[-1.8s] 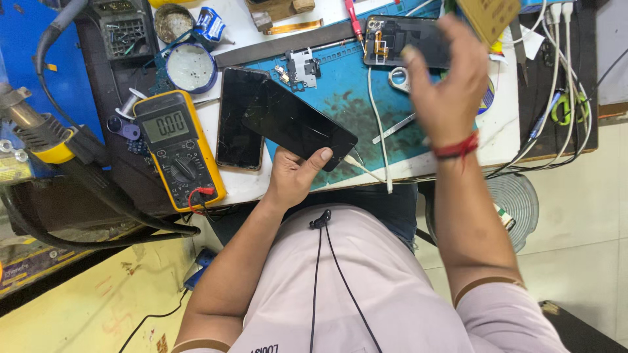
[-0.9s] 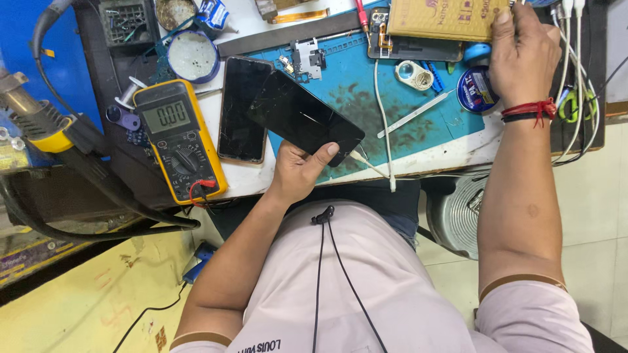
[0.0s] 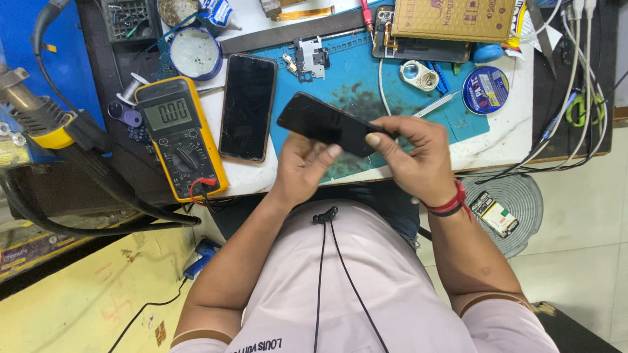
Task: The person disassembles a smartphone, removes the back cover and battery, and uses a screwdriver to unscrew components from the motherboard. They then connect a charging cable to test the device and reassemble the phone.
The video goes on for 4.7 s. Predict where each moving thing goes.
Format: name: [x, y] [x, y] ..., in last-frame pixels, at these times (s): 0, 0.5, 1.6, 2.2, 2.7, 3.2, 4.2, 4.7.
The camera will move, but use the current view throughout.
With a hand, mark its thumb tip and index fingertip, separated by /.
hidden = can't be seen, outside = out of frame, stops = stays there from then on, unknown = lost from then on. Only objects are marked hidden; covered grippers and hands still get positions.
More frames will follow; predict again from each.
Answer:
black smartphone with open back: [330, 125] [350, 119] [348, 119] [353, 116] [356, 116] [361, 124] [365, 129] [369, 130]
metal tweezers: [432, 106] [432, 106] [418, 91] [443, 90] stops
left hand: [340, 144]/[336, 124] [323, 124]/[324, 110] [321, 121]/[321, 110] [324, 121]/[325, 111] [326, 117]/[327, 103] [332, 123]/[332, 114] [335, 130]/[336, 123] [341, 133]/[339, 124]
right hand: [369, 138]/[373, 126] [382, 117]/[389, 102] [427, 92]/[430, 86] [377, 126]/[384, 112] [381, 124]/[389, 109] [384, 131]/[392, 117] [388, 137]/[396, 123] [390, 138]/[398, 125]

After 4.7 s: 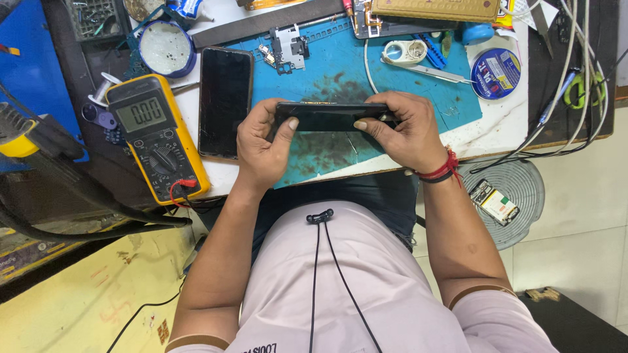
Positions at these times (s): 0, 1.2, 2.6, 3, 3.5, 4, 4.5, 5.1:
black smartphone with open back: [332, 116] [328, 115] [299, 225] [304, 228] [313, 228] [319, 229] stops
left hand: [298, 120]/[296, 110] [297, 119]/[291, 113] [293, 260]/[290, 195] [306, 261]/[303, 204] [313, 263]/[312, 206] [320, 262]/[315, 212] [323, 258]/[315, 214] [323, 257]/[315, 214]
right hand: [357, 124]/[366, 108] [354, 122]/[362, 105] [309, 238]/[307, 227] [310, 238]/[309, 227] [317, 246]/[317, 231] [324, 247]/[325, 234] stops

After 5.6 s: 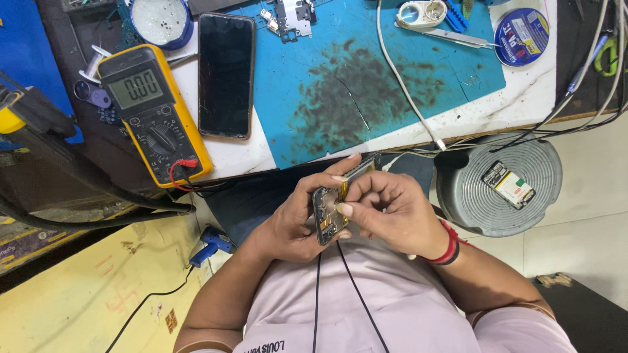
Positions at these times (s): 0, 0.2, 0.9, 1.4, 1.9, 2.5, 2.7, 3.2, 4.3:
black smartphone with open back: [344, 196] [342, 195] [342, 204] [346, 202] [348, 199] [347, 199] [347, 199] [344, 203] [337, 152]
left hand: [350, 234]/[342, 180] [350, 234]/[339, 176] [343, 241]/[321, 176] [348, 235]/[328, 170] [350, 236]/[326, 171] [353, 232]/[326, 169] [353, 233]/[328, 170] [353, 237]/[323, 170] [317, 149]/[312, 133]
right hand: [347, 210]/[349, 207] [347, 208]/[353, 206] [330, 236]/[328, 194] [333, 236]/[331, 195] [334, 233]/[339, 190] [335, 228]/[341, 190] [334, 230]/[338, 192] [336, 231]/[342, 191] [355, 183]/[372, 145]

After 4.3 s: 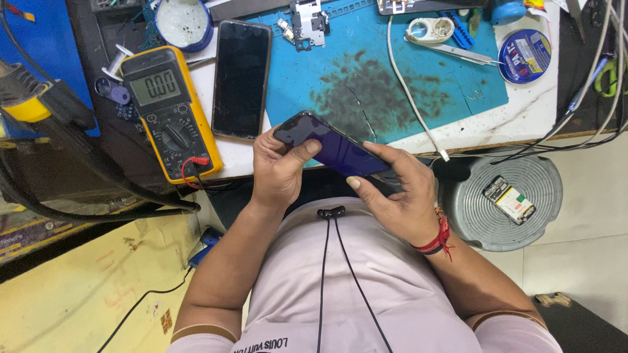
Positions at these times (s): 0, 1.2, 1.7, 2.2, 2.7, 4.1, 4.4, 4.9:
black smartphone with open back: [336, 150] [342, 97] [343, 101] [344, 108] [335, 96] [348, 99] [372, 74] [370, 43]
left hand: [317, 146]/[313, 131] [329, 87]/[327, 69] [333, 95]/[334, 81] [333, 106]/[331, 92] [316, 79]/[316, 66] [324, 87]/[315, 65] [328, 76]/[308, 42] [352, 35]/outside
right hand: [351, 179]/[368, 144] [279, 261]/[296, 241] [285, 298]/[293, 272] [285, 333]/[290, 281] [359, 153]/[360, 150] [382, 96]/[381, 77] [414, 73]/[402, 48] [381, 18]/outside

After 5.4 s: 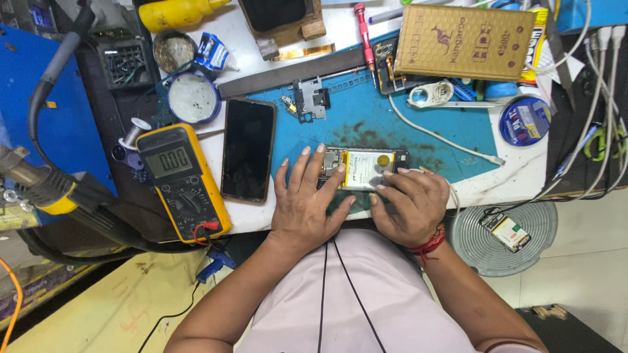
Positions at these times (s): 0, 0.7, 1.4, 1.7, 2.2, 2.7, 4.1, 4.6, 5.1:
black smartphone with open back: [363, 169] [367, 192] [367, 192] [367, 192] [367, 192] [367, 192] [363, 185] stops
thin off-white charging cable: [454, 194] [454, 194] [454, 194] [454, 194] [454, 194] [454, 194] [409, 179] stops
left hand: [350, 202]/[340, 169] [359, 279]/[352, 241] [367, 271]/[364, 239] [359, 253]/[358, 222] [361, 246]/[357, 216] [355, 243]/[351, 207] [353, 225]/[341, 188] [354, 228]/[339, 191] [354, 231]/[340, 195]
right hand: [373, 192]/[380, 187] [392, 277]/[400, 270] [407, 280]/[416, 271] [398, 260]/[407, 251] [398, 251]/[409, 243] [398, 256]/[406, 253] [453, 216]/[442, 204] [450, 217]/[446, 208] [450, 221]/[443, 210]

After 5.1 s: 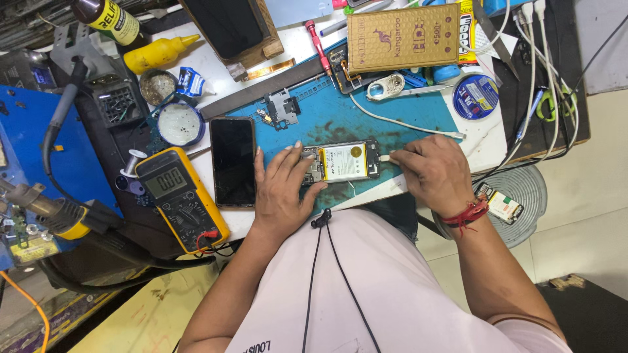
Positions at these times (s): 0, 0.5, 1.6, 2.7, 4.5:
black smartphone with open back: [339, 162] [341, 163] [340, 163] [335, 204] [337, 223]
thin off-white charging cable: [388, 158] [388, 158] [388, 159] [381, 211] [431, 284]
left hand: [325, 184]/[309, 158] [327, 187]/[314, 161] [327, 188]/[314, 163] [357, 240]/[366, 220] [354, 258]/[358, 247]
right hand: [401, 164]/[393, 155] [404, 166]/[393, 158] [401, 168]/[394, 160] [386, 243]/[390, 236] outside

